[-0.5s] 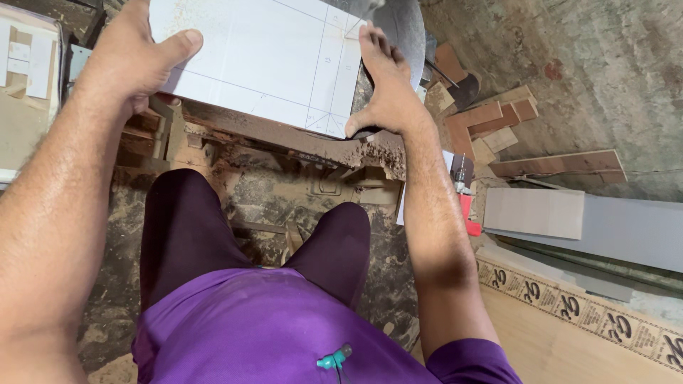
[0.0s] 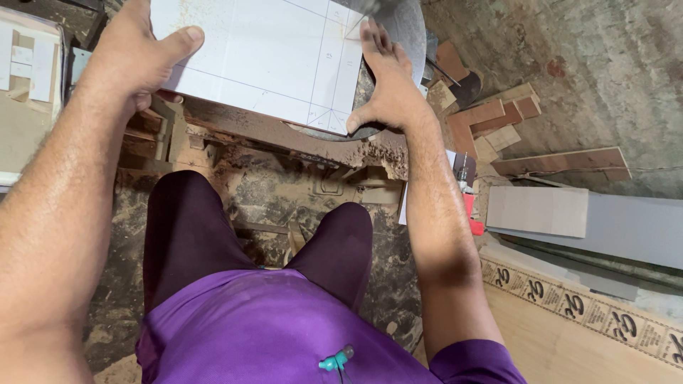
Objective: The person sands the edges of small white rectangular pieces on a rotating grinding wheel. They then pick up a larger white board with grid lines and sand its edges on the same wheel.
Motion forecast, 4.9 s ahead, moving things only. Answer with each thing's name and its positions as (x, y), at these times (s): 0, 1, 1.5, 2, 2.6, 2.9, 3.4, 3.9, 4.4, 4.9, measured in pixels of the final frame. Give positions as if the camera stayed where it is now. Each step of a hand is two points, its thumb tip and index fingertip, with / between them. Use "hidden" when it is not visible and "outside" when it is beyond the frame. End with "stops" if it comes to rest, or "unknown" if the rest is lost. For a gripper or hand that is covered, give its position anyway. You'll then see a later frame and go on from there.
white board with grid lines: (260, 51) (260, 44) (260, 41) (258, 36) (259, 30) (258, 29) (259, 25) (257, 22) (258, 18) (265, 13)
left hand: (201, 32)/(173, 3) (196, 29)/(170, 13) (197, 26)/(168, 10) (195, 19)/outside (192, 12)/(170, 3) (192, 6)/(171, 10) (190, 2)/(167, 0) outside/(182, 6) outside outside
right hand: (349, 138)/(369, 25) (348, 130)/(366, 27) (347, 128)/(367, 29) (348, 124)/(370, 24) (351, 118)/(372, 24) (352, 115)/(372, 20) (351, 111)/(367, 21) (350, 105)/(376, 8) (350, 102)/(371, 13) (356, 95)/(371, 7)

